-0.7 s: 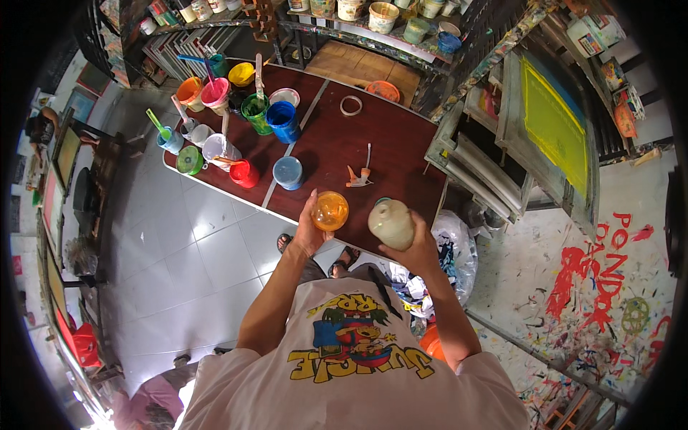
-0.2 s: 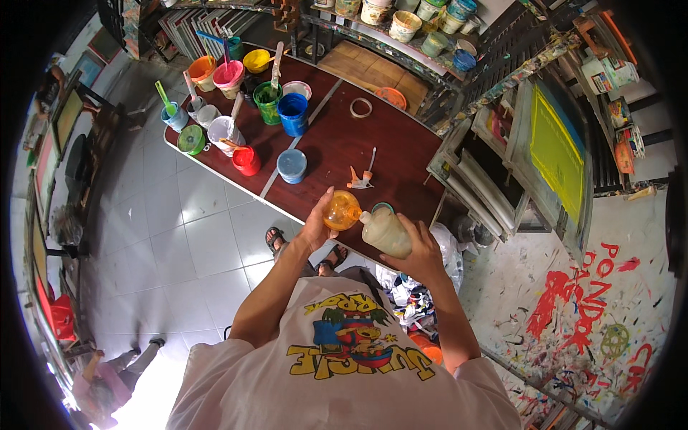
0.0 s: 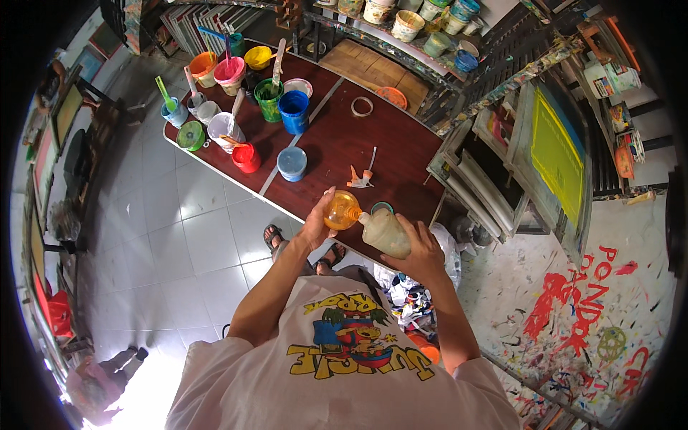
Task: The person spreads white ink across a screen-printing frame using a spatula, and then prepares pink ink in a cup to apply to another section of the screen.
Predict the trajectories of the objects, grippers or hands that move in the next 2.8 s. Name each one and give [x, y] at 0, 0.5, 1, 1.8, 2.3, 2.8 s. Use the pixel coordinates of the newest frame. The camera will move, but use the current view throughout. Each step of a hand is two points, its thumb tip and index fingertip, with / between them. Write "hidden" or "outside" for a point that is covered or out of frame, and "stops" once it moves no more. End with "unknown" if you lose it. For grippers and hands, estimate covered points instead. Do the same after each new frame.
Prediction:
left hand: [330, 188]/[347, 199] [334, 190]/[352, 204] [337, 191]/[352, 205] [337, 193]/[353, 209] stops
right hand: [386, 258]/[399, 215] [394, 258]/[402, 215] [398, 256]/[404, 214] [401, 256]/[402, 213] stops

